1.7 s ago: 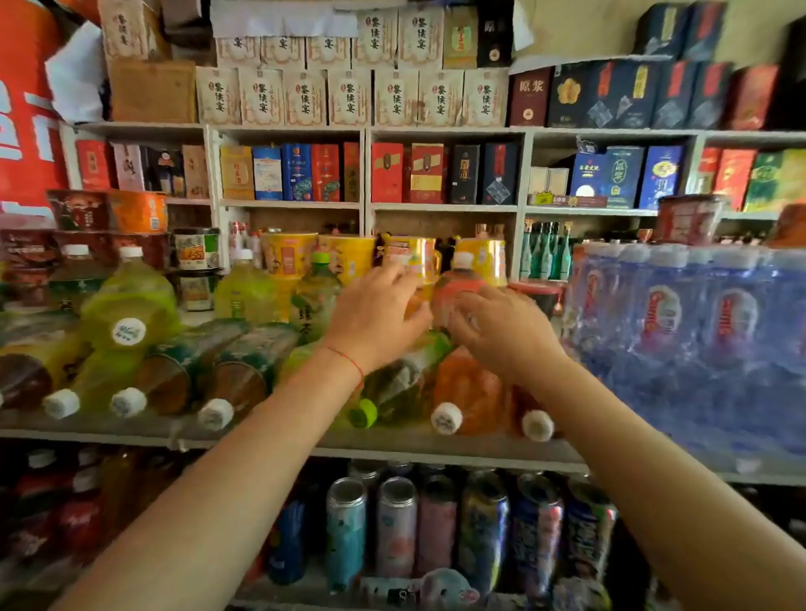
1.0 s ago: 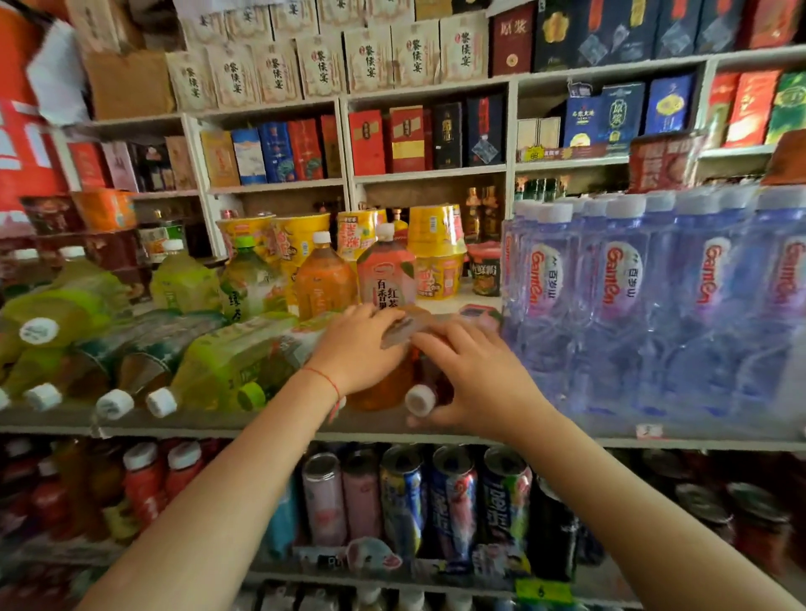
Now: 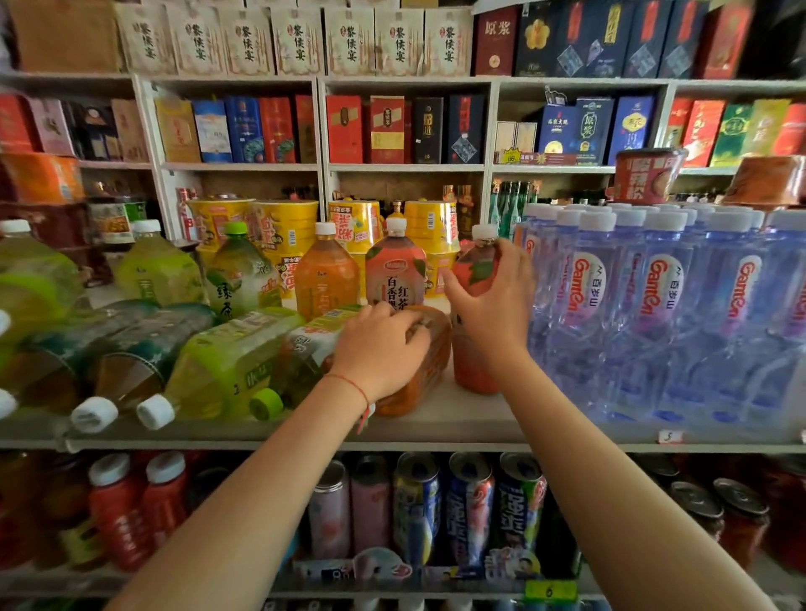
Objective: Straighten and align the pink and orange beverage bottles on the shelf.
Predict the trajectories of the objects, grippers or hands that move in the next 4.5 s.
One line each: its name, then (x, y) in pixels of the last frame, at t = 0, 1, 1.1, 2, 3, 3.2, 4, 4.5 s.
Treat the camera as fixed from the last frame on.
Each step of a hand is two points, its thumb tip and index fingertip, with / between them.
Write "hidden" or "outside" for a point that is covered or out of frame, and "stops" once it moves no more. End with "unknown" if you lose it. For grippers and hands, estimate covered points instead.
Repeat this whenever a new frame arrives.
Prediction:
pink passion fruit tea bottle: (480, 317) (496, 316) stops
orange drink bottle: (416, 363) (390, 363) (384, 362) (404, 321) (424, 310) stops
green tea bottle with green cap: (306, 359) (325, 362) (322, 363) (342, 361) (321, 355) (330, 345) (343, 316) (369, 310)
left hand: (423, 321)/(418, 311) (359, 316)/(370, 307) (357, 314)/(369, 307) (350, 312)/(367, 302) (323, 385)/(298, 346) (333, 326)/(304, 324) (373, 290)/(329, 250) (364, 353)/(339, 374)
right hand: (448, 270)/(494, 242) (371, 410)/(378, 324) (368, 407)/(368, 332) (378, 308)/(407, 243) (342, 399)/(343, 317) (323, 400)/(362, 299) (347, 343)/(380, 298) (386, 358)/(399, 341)

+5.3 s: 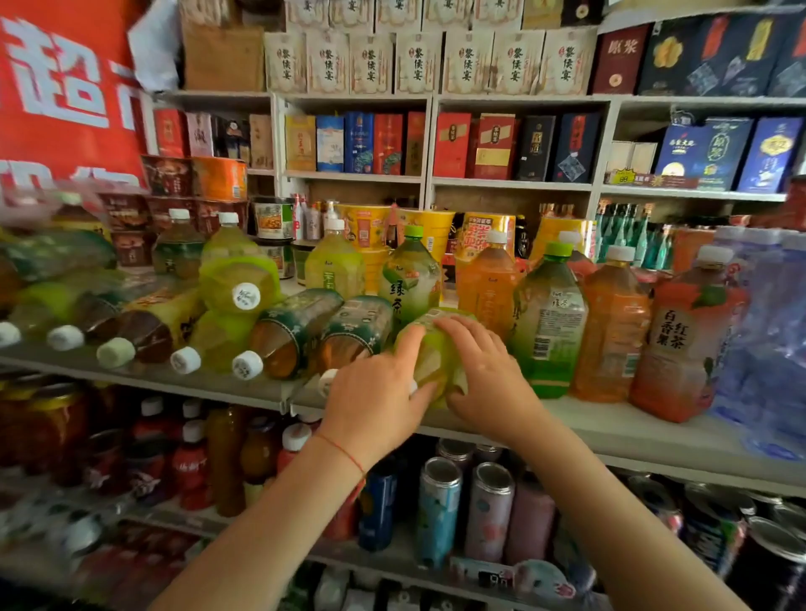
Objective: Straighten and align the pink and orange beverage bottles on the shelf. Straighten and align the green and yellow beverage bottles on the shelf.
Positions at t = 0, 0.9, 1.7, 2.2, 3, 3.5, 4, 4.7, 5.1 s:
yellow-green drink bottle: (435, 353) (488, 311) stops
tea bottle with dark green label: (353, 335) (353, 335) (361, 342) (389, 306) (417, 301) (425, 307) stops
tea bottle with dark green label: (287, 330) (287, 330) (287, 330) (287, 330) (287, 330) (287, 330) (290, 327) (288, 301) (303, 295)
left hand: (443, 369)/(427, 312) (500, 336)/(468, 291) (384, 326)/(363, 297) (386, 303)/(376, 273) (437, 346)/(409, 265) (413, 321)/(416, 294) (269, 308)/(269, 268) (249, 305)/(260, 270) (257, 305)/(265, 267)
right hand: (447, 387)/(435, 314) (511, 342)/(514, 337) (360, 388)/(389, 319) (376, 308)/(399, 287) (420, 256)/(443, 225) (426, 311)/(421, 274) (267, 370)/(281, 296) (273, 292)/(282, 264) (286, 235)/(296, 249)

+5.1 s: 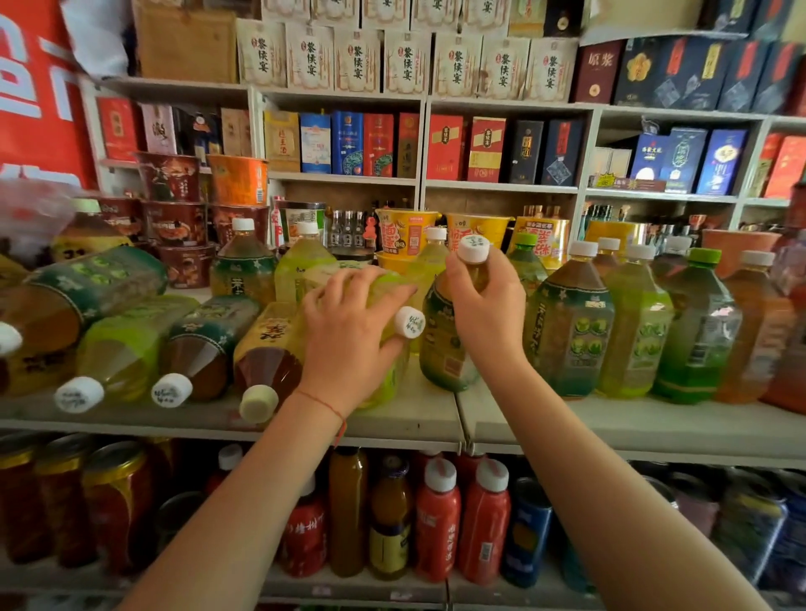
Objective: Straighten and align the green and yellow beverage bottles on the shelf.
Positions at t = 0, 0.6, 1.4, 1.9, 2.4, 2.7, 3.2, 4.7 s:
tea bottle with dark green label: (456, 317) (484, 320) (485, 307) stops
yellow-green drink bottle: (375, 306) (377, 301) (447, 330) (457, 327) (532, 335) (543, 342) stops
yellow-green drink bottle: (382, 384) (382, 384) (382, 384) (382, 384) (382, 384) (400, 354) (379, 359) (413, 297)
left hand: (399, 332)/(404, 288) (414, 327)/(411, 290) (473, 282)/(467, 258) (494, 333)/(441, 273) (496, 340)/(512, 331) (420, 325)/(409, 328) (402, 339)/(380, 318) (419, 308)/(427, 288)
right hand: (455, 251)/(456, 266) (484, 269)/(491, 229) (435, 345)/(489, 282) (432, 373)/(501, 303) (494, 338)/(539, 280) (419, 368)/(417, 322) (373, 409)/(397, 311) (403, 317)/(414, 281)

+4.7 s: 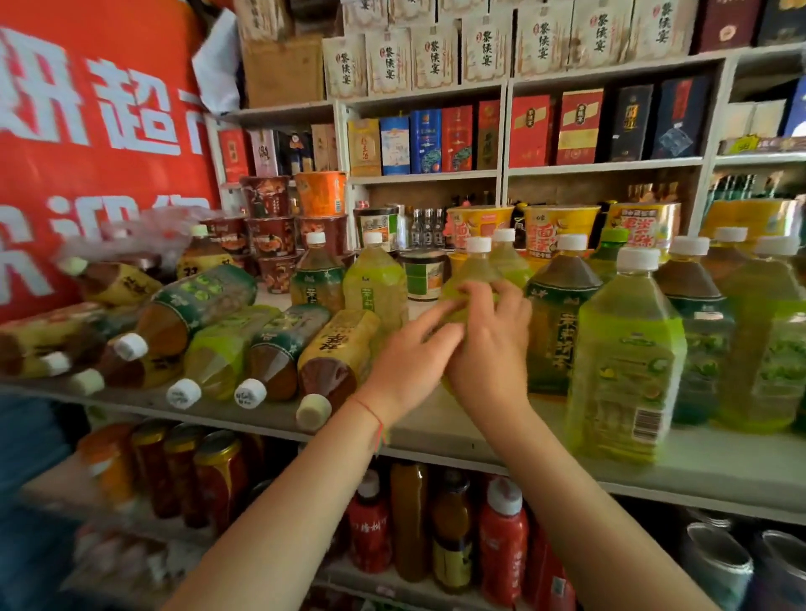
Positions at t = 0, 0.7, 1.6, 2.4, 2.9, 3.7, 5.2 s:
yellow-green drink bottle: (471, 309) (491, 323) stops
brown tea bottle with yellow label: (335, 363) (325, 372) (372, 323) (409, 304) (397, 298) stops
tea bottle with dark green label: (282, 350) (282, 350) (282, 350) (282, 350) (283, 363) (308, 330) (330, 315)
left hand: (468, 325)/(479, 303) (315, 333)/(340, 331) (314, 255)/(376, 262) (374, 309)/(381, 320) (271, 317)/(288, 320) (274, 290)/(311, 276) (173, 351)/(160, 294)
right hand: (455, 332)/(467, 294) (295, 419)/(325, 314) (351, 255)/(368, 250) (409, 311)/(403, 279) (266, 402)/(276, 313) (301, 267)/(309, 274) (176, 396)/(208, 318)

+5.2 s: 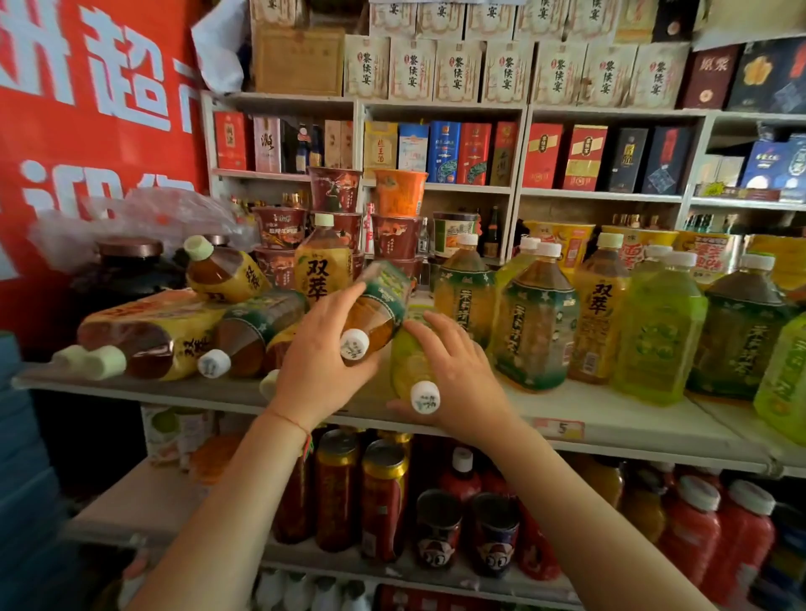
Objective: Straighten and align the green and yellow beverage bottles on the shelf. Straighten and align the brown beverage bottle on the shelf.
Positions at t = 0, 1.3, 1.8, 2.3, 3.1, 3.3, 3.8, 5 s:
yellow-green drink bottle: (416, 363) (471, 320) (473, 319) (480, 316) (488, 313) (489, 320) stops
tea bottle with dark green label: (371, 312) (407, 349) (408, 349) (417, 316) (431, 302) stops
brown tea bottle with yellow label: (285, 353) (285, 353) (285, 353) (285, 353) (285, 353) (285, 353) (302, 351) (372, 304)
tea bottle with dark green label: (249, 331) (249, 331) (249, 331) (249, 331) (249, 331) (249, 331) (268, 325) (250, 328)
left hand: (386, 350)/(366, 287) (420, 378)/(421, 325) (421, 379)/(424, 327) (456, 263)/(451, 258) (438, 298)/(398, 279) (427, 315)/(416, 301) (292, 312)/(303, 311) (376, 310)/(349, 257)
right hand: (386, 400)/(409, 315) (460, 261)/(491, 259) (460, 306)/(491, 269) (431, 340)/(457, 287) (468, 330)/(480, 281) (459, 325)/(466, 291) (272, 400)/(291, 311) (341, 280)/(384, 245)

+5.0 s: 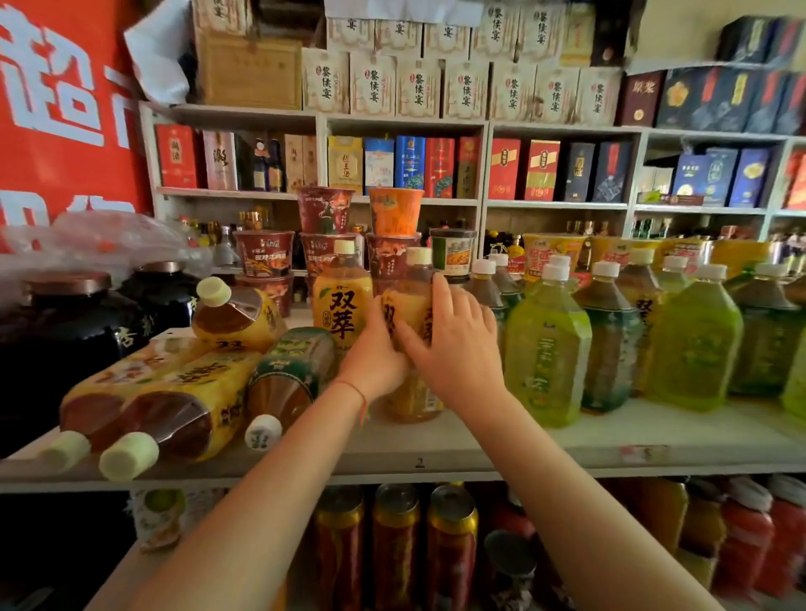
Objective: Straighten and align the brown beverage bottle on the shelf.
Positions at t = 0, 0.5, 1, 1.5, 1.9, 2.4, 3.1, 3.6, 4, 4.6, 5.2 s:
brown tea bottle with yellow label: (413, 338) (423, 316) (425, 272) (425, 272) (425, 272) (425, 272) (425, 272) (425, 272) (425, 272) (425, 272) hidden
tea bottle with dark green label: (287, 378) (287, 378) (300, 398) (340, 384) (408, 355) (414, 347) (392, 346) stops
brown tea bottle with yellow label: (186, 409) (186, 409) (186, 409) (186, 409) (186, 409) (186, 409) (191, 414) (191, 397) (207, 385) (255, 371) (329, 334)
brown tea bottle with yellow label: (237, 315) (237, 315) (237, 315) (237, 315) (237, 315) (237, 315) (237, 315) (237, 315) (237, 315) (251, 315) (253, 346)
left hand: (431, 347)/(389, 289) (395, 336)/(402, 346) (308, 324)/(308, 336) (341, 309)/(365, 325) (366, 321)/(399, 323) (379, 363)/(382, 354) (168, 349)/(185, 364) (152, 332)/(166, 362) (152, 321)/(181, 343) (253, 313)/(242, 286) (261, 352)/(254, 315)
right hand: (399, 318)/(437, 276) (409, 370)/(405, 343) (311, 429)/(304, 330) (313, 411)/(328, 337) (401, 277)/(420, 280) (391, 328)/(429, 288) (183, 475)/(183, 358) (155, 456)/(192, 356) (177, 432)/(207, 342) (242, 417)/(286, 338) (297, 301)/(362, 271)

